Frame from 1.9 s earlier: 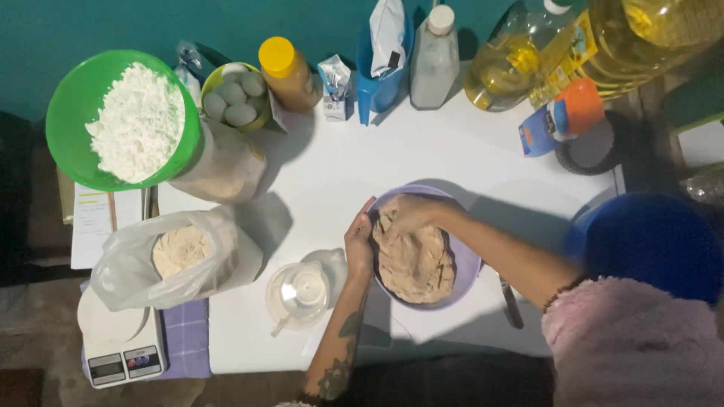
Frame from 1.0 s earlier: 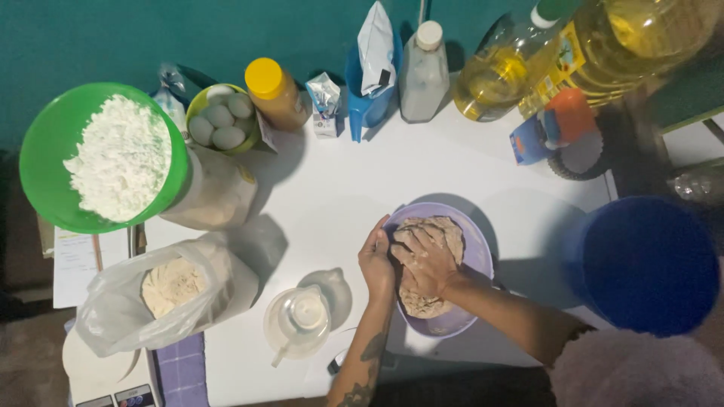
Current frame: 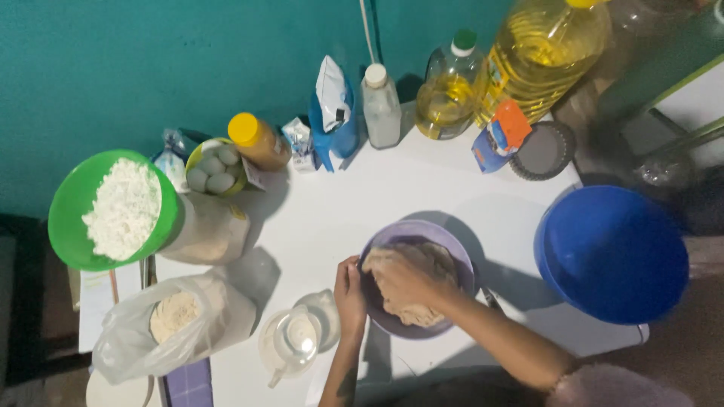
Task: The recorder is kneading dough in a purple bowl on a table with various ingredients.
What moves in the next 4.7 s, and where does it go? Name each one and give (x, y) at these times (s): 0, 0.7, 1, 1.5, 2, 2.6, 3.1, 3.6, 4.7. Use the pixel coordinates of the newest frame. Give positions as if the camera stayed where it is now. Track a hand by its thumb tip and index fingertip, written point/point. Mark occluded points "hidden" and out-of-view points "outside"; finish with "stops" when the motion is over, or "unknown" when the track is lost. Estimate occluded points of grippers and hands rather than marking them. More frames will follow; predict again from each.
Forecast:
lump of brown dough: (416, 283) (416, 280) (418, 281) (421, 293) (422, 284) (412, 268) (399, 258) (398, 239) (403, 279)
purple mixing bowl: (416, 279) (418, 275) (419, 272) (420, 288) (416, 279) (415, 273) (398, 254) (384, 239) (406, 270)
left hand: (349, 262)/(358, 253) (369, 249)/(372, 237) (369, 241)/(379, 232) (375, 244)/(386, 240) (370, 240)/(379, 233) (363, 269)/(367, 255) unknown
right hand: (380, 285)/(368, 272) (430, 257)/(443, 240) (390, 265)/(393, 255) (415, 294)/(382, 278) (428, 313)/(440, 300) (397, 288)/(384, 272) (381, 252)/(373, 233) (371, 274)/(360, 256) (387, 248)/(394, 248)

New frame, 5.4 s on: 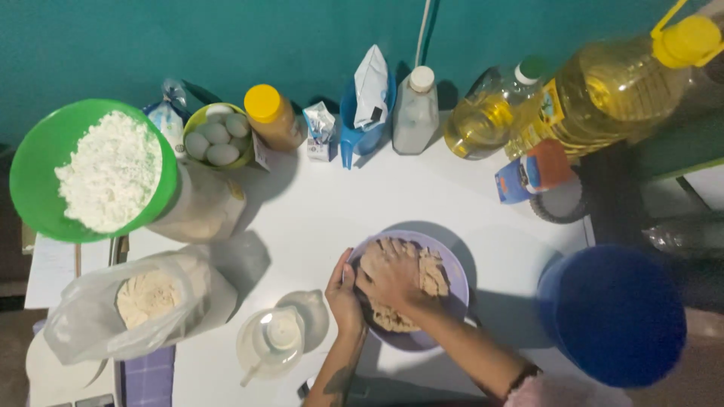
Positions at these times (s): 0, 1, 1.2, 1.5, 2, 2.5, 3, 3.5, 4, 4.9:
lump of brown dough: (405, 285) (405, 287) (408, 283) (405, 300) (394, 295) (407, 314) (399, 290) (407, 312) (406, 311) (403, 295)
purple mixing bowl: (408, 289) (405, 294) (410, 292) (411, 305) (402, 286) (409, 296) (409, 291) (417, 305) (402, 300) (412, 300)
left hand: (350, 266)/(353, 252) (354, 264)/(356, 251) (357, 267)/(358, 254) (354, 275)/(354, 254) (357, 236)/(370, 227) (374, 237)/(381, 231) (365, 246)/(371, 235) (356, 267)/(363, 253) (364, 252)/(370, 244) (358, 272)/(359, 256)
right hand: (360, 274)/(372, 251) (375, 293)/(372, 282) (373, 291)/(375, 283) (419, 285)/(438, 262) (373, 289)/(370, 272) (411, 301)/(416, 300) (376, 274)/(380, 259) (385, 325)/(385, 291) (400, 350)/(385, 313) (406, 350)/(380, 307)

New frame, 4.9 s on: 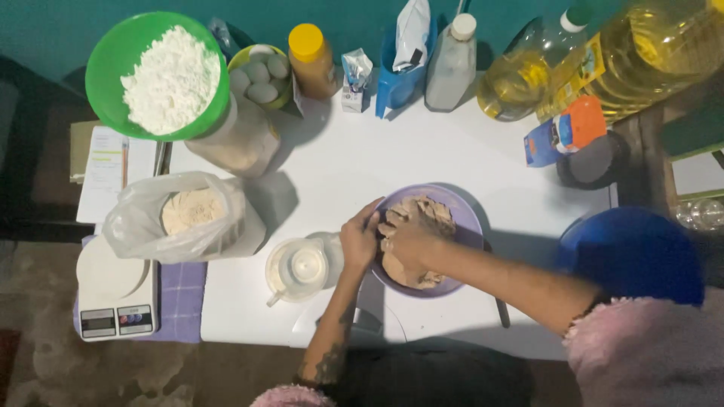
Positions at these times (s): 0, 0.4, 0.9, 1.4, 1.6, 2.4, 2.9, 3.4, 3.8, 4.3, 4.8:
lump of brown dough: (417, 240) (424, 252) (434, 246) (435, 247) (432, 249) (430, 247) (429, 249) (425, 250) (418, 251) (416, 262) (414, 265)
purple mixing bowl: (427, 241) (419, 247) (430, 249) (430, 249) (430, 249) (430, 249) (430, 249) (430, 249) (430, 249) (418, 253) (412, 255)
clear plastic measuring jug: (299, 268) (299, 268) (296, 269) (325, 272) (336, 269) (348, 268) (349, 265) (304, 262) (295, 269) stops
left hand: (377, 215)/(378, 201) (377, 219)/(375, 202) (278, 284)/(266, 286) (296, 279)/(292, 283) (306, 274)/(300, 277) (322, 269)/(317, 267) (324, 266)/(317, 261) (278, 275)/(278, 286) (275, 286)/(280, 297) (389, 274)/(366, 257) (369, 230)/(370, 219)
right hand: (416, 289)/(394, 251) (450, 283)/(433, 257) (440, 283)/(434, 238) (444, 266)/(451, 246) (440, 270)/(448, 252) (438, 261)/(447, 248) (438, 260)/(445, 248) (433, 266)/(431, 244) (415, 276)/(404, 245) (393, 271)/(399, 244) (406, 262)/(412, 237)

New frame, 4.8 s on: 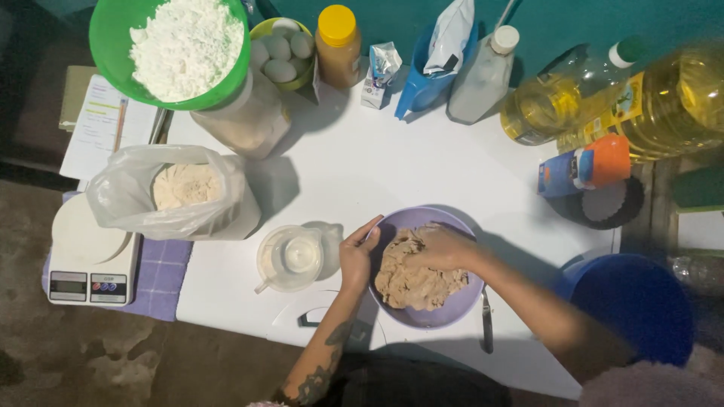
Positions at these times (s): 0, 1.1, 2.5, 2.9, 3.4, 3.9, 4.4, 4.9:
lump of brown dough: (419, 271) (424, 272) (422, 269) (428, 269) (433, 275) (425, 293) (429, 287) (430, 267)
purple mixing bowl: (425, 267) (428, 269) (430, 267) (437, 274) (447, 279) (440, 292) (437, 284) (436, 290)
left hand: (379, 230)/(381, 218) (399, 218)/(404, 209) (409, 215)/(415, 206) (407, 229)/(411, 212) (389, 237)/(397, 220) (414, 226)/(424, 222) (421, 223)/(429, 218) (414, 222)/(427, 219)
right hand: (412, 268)/(420, 241) (401, 263)/(405, 232) (399, 296)/(403, 263) (398, 290)/(406, 249) (410, 256)/(407, 241) (423, 296)/(404, 274) (443, 318)/(434, 281) (417, 266)/(418, 268)

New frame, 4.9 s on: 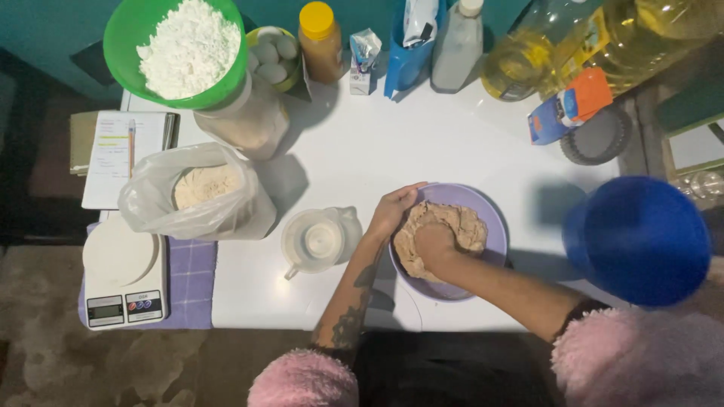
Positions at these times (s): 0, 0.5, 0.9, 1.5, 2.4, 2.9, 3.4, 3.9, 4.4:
lump of brown dough: (439, 237) (447, 233) (435, 220) (436, 219) (431, 202) (440, 219) (433, 231) (446, 225) (443, 209)
purple mixing bowl: (448, 242) (452, 234) (446, 223) (442, 214) (435, 205) (448, 218) (450, 218) stops
left hand: (417, 189)/(428, 186) (396, 232)/(390, 215) (395, 188)/(397, 177) (403, 159)/(413, 155) (385, 184)/(384, 174) (399, 209)/(386, 193) (402, 176)/(412, 169) (401, 170)/(408, 165) (407, 173)/(414, 164)
right hand: (427, 238)/(428, 240) (448, 255)/(453, 241) (443, 211)/(460, 208) (409, 198)/(404, 189) (402, 230)/(400, 206) (464, 207)/(470, 190) (420, 193)/(414, 197) (433, 230)/(436, 213) (408, 226)/(409, 207)

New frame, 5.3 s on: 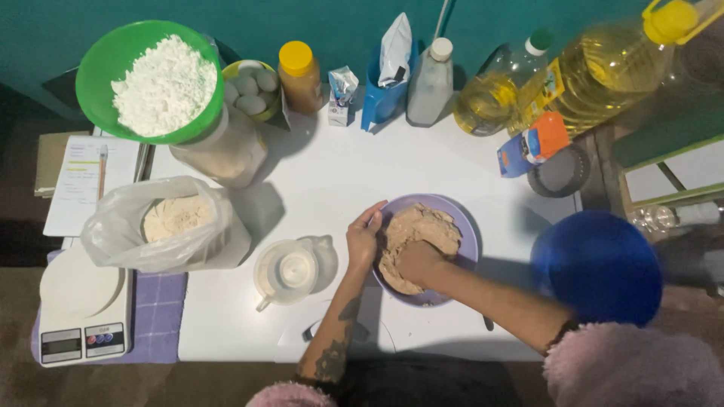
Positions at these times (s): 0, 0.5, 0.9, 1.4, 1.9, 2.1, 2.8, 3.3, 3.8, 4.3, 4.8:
lump of brown dough: (419, 244) (423, 255) (417, 254) (429, 243) (429, 232) (429, 234) (430, 248) (428, 244) (420, 241) (416, 258) (431, 245)
purple mixing bowl: (424, 250) (430, 251) (430, 250) (431, 234) (436, 237) (434, 238) (430, 237) (435, 246) (433, 237) (432, 246) (424, 238)
left hand: (380, 212)/(385, 204) (381, 230)/(383, 217) (382, 200)/(392, 195) (388, 193)/(394, 187) (392, 198)/(399, 193) (389, 204)/(393, 196) (388, 191)/(395, 188) (397, 200)/(403, 195) (388, 204)/(392, 196) (388, 201)/(396, 195) (382, 195)/(388, 190)
right hand: (414, 275)/(416, 272) (422, 220)/(435, 204) (397, 232)/(399, 231) (412, 240)/(417, 228) (398, 226)/(404, 211) (434, 228)/(434, 218) (429, 232)/(426, 232) (406, 240)/(409, 220) (442, 204)/(448, 203) (393, 247)/(394, 236) (416, 251)/(419, 228)

